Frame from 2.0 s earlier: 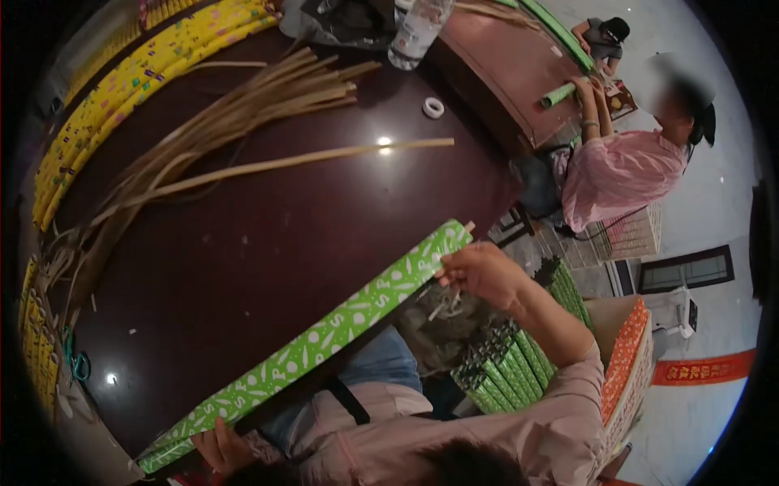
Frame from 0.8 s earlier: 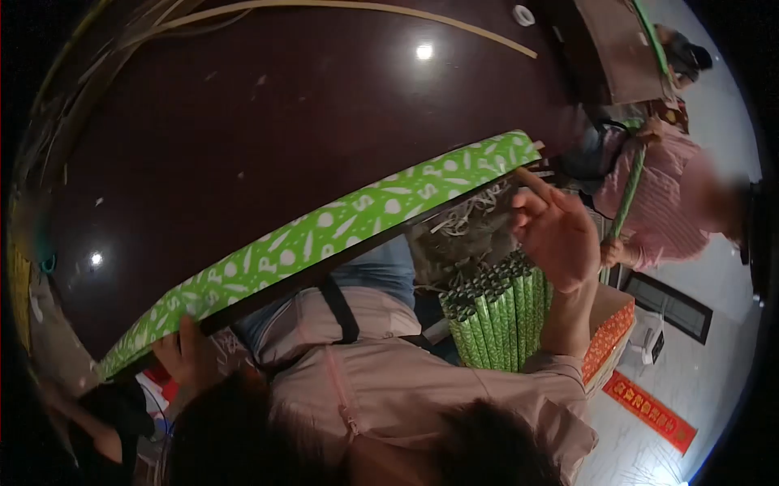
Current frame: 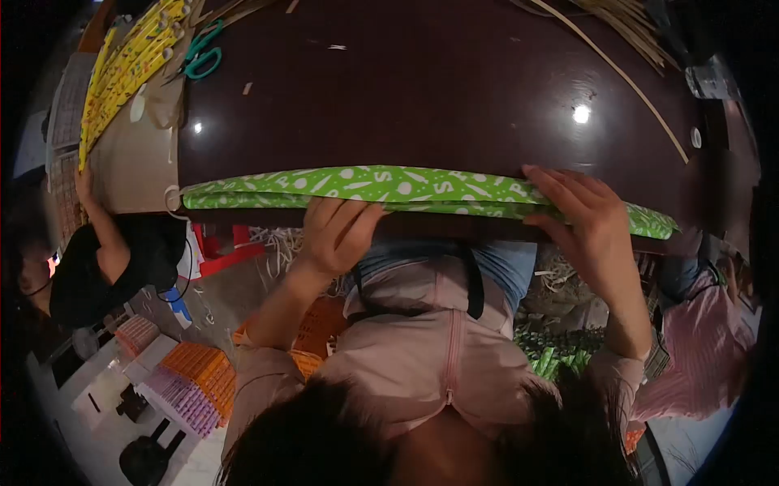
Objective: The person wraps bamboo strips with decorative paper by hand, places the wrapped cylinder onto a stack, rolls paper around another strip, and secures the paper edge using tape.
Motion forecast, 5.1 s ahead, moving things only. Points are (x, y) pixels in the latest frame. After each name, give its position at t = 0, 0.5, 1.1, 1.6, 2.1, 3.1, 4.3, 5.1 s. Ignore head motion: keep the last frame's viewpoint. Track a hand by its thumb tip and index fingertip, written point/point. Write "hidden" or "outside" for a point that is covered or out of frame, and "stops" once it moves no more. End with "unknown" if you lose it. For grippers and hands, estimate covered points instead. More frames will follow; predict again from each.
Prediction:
green patterned paper-wrapped tube: (426, 190) (405, 195) (449, 199) (462, 213) (522, 223) (588, 222) (558, 200) (570, 189)
left hand: (376, 208)/(381, 201) (378, 204)/(382, 188) (376, 205)/(384, 192) (406, 216)/(443, 165) (440, 210)/(469, 176) (443, 212)/(486, 190) (424, 196)/(488, 187) (410, 177)/(493, 166)
right hand: (540, 217)/(534, 169) (550, 185)/(545, 178) (552, 223)/(542, 199) (554, 234)/(538, 206) (540, 246)/(540, 215) (672, 243)/(666, 241) (671, 224)/(664, 224) (668, 214)/(665, 220)

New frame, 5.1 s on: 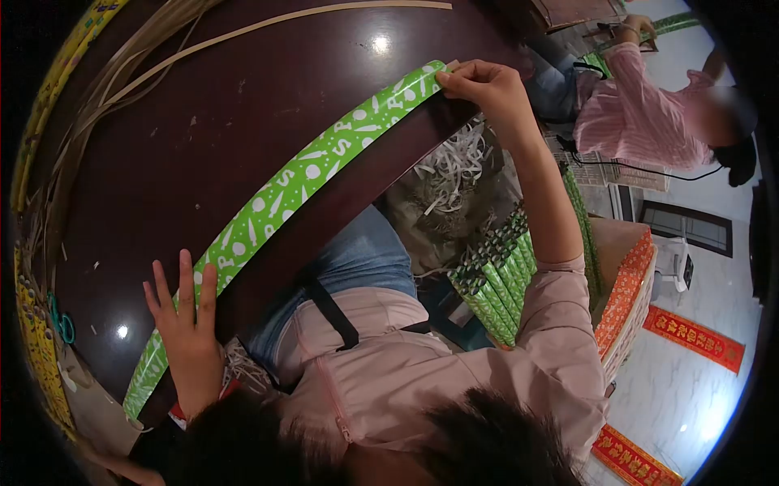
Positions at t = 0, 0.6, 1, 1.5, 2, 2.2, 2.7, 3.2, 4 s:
green patterned paper-wrapped tube: (278, 200) (271, 202) (271, 204) (241, 230) (246, 221) (251, 203) (255, 180) (270, 190) (262, 204)
left hand: (187, 315)/(207, 260) (183, 314)/(207, 260) (178, 314)/(205, 260) (178, 317)/(204, 259) (177, 314)/(199, 259) (171, 310)/(196, 251) (161, 302)/(190, 237) (172, 314)/(198, 254) (177, 322)/(200, 259)
right hand: (440, 76)/(447, 84) (444, 94)/(423, 25) (441, 92)/(406, 109) (393, 121)/(348, 138) (433, 137)/(378, 96) (454, 120)/(416, 71) (406, 60)/(449, 29) (412, 89)/(472, 30) (458, 68)/(476, 42)

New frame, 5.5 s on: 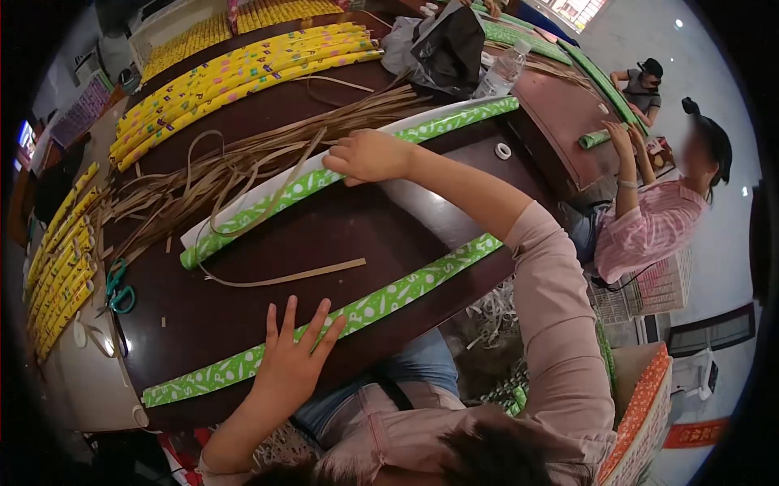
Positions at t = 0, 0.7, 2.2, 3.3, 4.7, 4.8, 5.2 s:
green patterned paper-wrapped tube: (347, 318) (341, 322) (376, 304) (388, 294) (382, 297) (395, 292) (384, 297)
left hand: (317, 351)/(339, 319) (310, 350)/(339, 318) (291, 348)/(340, 311) (299, 347)/(334, 311) unknown
right hand: (349, 181)/(338, 161) (334, 182)/(333, 159) (478, 235)/(466, 208) (496, 235)/(530, 219) (495, 245)/(524, 222) (495, 243)/(523, 221) (505, 249)/(539, 224)

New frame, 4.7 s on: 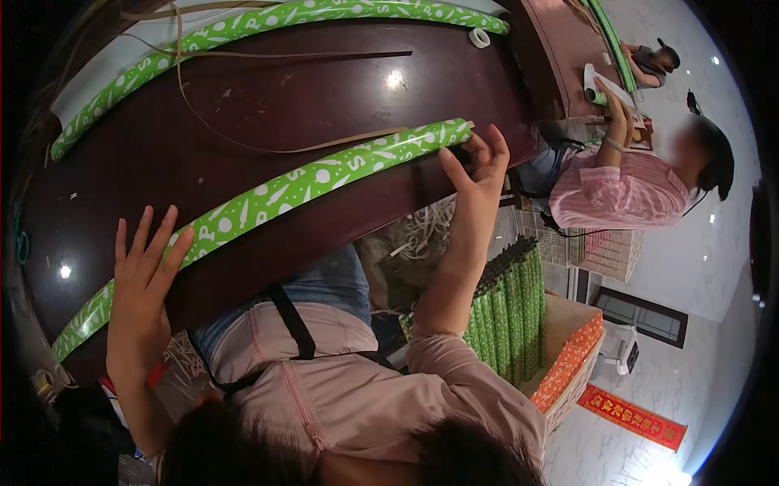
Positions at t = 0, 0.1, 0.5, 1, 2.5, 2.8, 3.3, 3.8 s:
green patterned paper-wrapped tube: (268, 200) (269, 200) (261, 203) (229, 220) (176, 248) (158, 261) (121, 280) (101, 302)
right hand: (440, 148)/(489, 128) (440, 145)/(489, 127) (454, 156)/(510, 137) (357, 183)/(316, 167) (369, 172)/(313, 180) (337, 206)/(260, 199) (229, 230)/(196, 247) (231, 220)/(194, 246)

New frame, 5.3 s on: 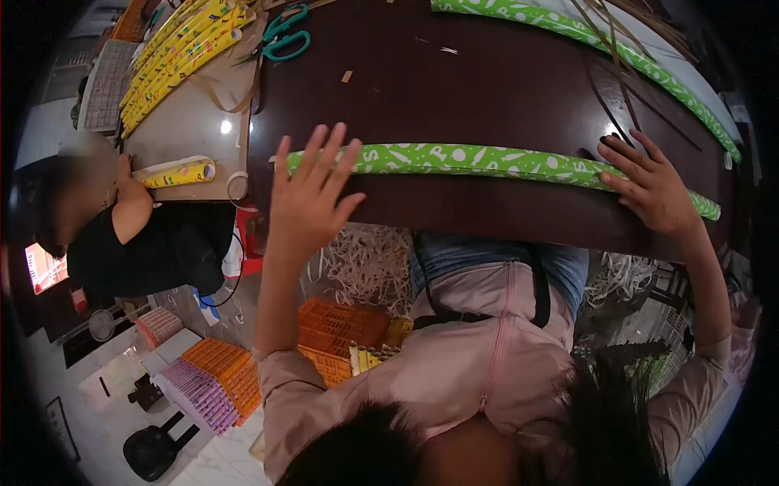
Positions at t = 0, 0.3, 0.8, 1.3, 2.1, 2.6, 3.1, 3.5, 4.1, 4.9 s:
green patterned paper-wrapped tube: (499, 162) (498, 157) (519, 161) (556, 165) (614, 175) (628, 179) (643, 183) (651, 188) (654, 191) (630, 184)
left hand: (357, 190)/(353, 138) (533, 221)/(528, 150) (446, 209)/(424, 153) (522, 162)/(490, 98) (570, 155)/(556, 98) (568, 154)/(561, 100) unknown
right hand: (625, 197)/(599, 172) (624, 199)/(596, 170) (621, 198)/(597, 168) (619, 202)/(595, 189) (614, 234)/(664, 185) (706, 236)/(729, 234) (697, 229)/(718, 219) (689, 200)/(695, 215) (686, 208)/(699, 216) (720, 244)/(723, 251)

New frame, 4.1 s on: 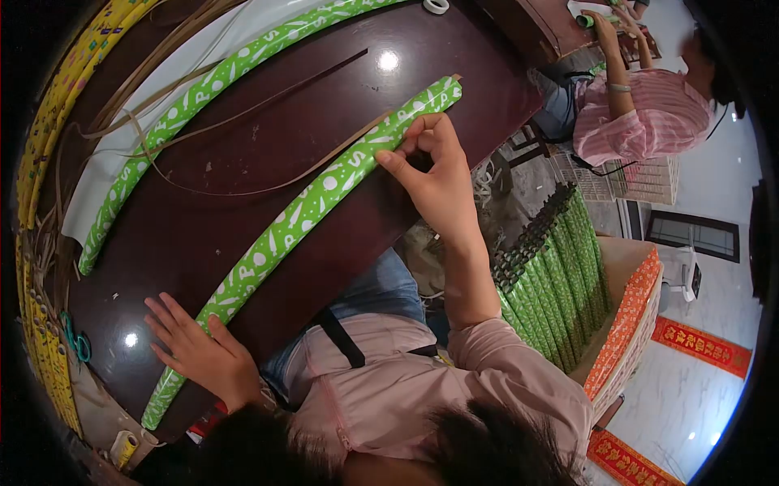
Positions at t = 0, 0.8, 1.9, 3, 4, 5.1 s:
green patterned paper-wrapped tube: (296, 220) (293, 220) (225, 297) (393, 237) (364, 173) (536, 303)
left hand: (204, 312)/(161, 291) (204, 315)/(160, 296) (261, 338)/(243, 311) (413, 290)/(408, 278) (425, 293)/(431, 271) (372, 290)/(376, 283)
right hand: (378, 155)/(410, 137) (481, 123)/(497, 120) (448, 205)/(451, 170) (431, 273)/(429, 257) (444, 317)/(449, 302) (514, 301)/(510, 302)

